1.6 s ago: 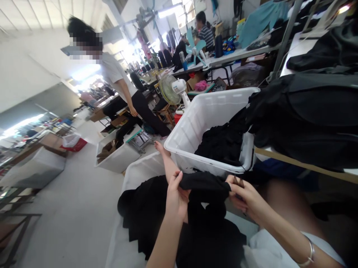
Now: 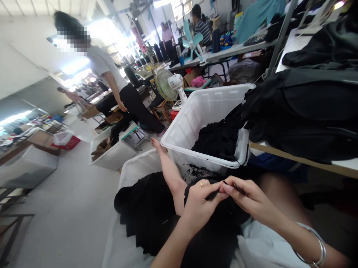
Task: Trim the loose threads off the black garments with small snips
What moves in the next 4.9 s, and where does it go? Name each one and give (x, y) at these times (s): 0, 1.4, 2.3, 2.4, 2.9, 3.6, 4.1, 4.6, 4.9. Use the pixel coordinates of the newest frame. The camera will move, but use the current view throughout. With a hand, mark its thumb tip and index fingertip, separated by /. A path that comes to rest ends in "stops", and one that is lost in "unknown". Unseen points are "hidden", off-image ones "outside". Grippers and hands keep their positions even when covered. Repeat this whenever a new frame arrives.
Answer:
black fabric garment piece: (207, 191) (213, 195) (140, 200) stops
black fabric garment piece: hidden hidden (195, 225) (197, 223) (215, 208) (213, 191) (223, 179) (217, 175) (214, 168)
small dark thread snips: (237, 189) (227, 190) (232, 175) (232, 173) (235, 165) (249, 193) (250, 190) (248, 184) (239, 184)
left hand: (228, 194)/(228, 184) (224, 196)/(224, 194) (153, 179)/(152, 173) (167, 177)/(169, 172) (177, 196)/(197, 171) (201, 159)/(203, 150) (208, 169)/(196, 150) (220, 187)/(206, 171) (215, 184)/(221, 184)
right hand: (223, 186)/(224, 197) (227, 194)/(227, 198) (208, 259)/(201, 252) (211, 266)/(207, 260) (225, 165)/(225, 172) (239, 199)/(231, 198) (228, 194)/(230, 188) (232, 184)/(219, 171) (221, 185)/(220, 183)

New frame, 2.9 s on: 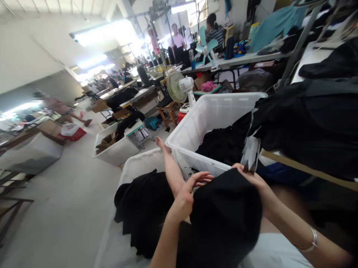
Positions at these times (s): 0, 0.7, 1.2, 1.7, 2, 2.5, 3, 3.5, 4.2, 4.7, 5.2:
black fabric garment piece: (227, 212) (226, 194) (235, 183) (228, 179) (226, 171) (231, 191) (234, 197) (232, 201) (227, 201) (145, 195) (145, 200)
black fabric garment piece: hidden hidden hidden hidden hidden hidden hidden hidden hidden (198, 246) (210, 217)
small dark thread snips: (248, 170) (261, 201) (263, 198) (263, 191) (253, 190) (259, 182) (254, 184) (246, 182) (241, 192) (236, 187) (231, 184)
left hand: (189, 194)/(207, 172) (217, 160)/(216, 152) (222, 171)/(208, 151) (231, 191)/(217, 173) (226, 188)/(233, 188) (245, 197)/(231, 184) (239, 192)/(240, 184) (236, 195)/(237, 191) (239, 199)/(239, 196) (90, 195)/(75, 196) (203, 221)/(197, 192)
right hand: (238, 169)/(236, 177) (251, 206)/(241, 205) (239, 199)/(240, 193) (245, 189)/(230, 175) (233, 189)/(231, 187) (239, 181)/(243, 193) (237, 180)/(239, 188) (237, 179)/(239, 184) (240, 196)/(236, 198) (209, 267)/(205, 250) (219, 186)/(220, 188)

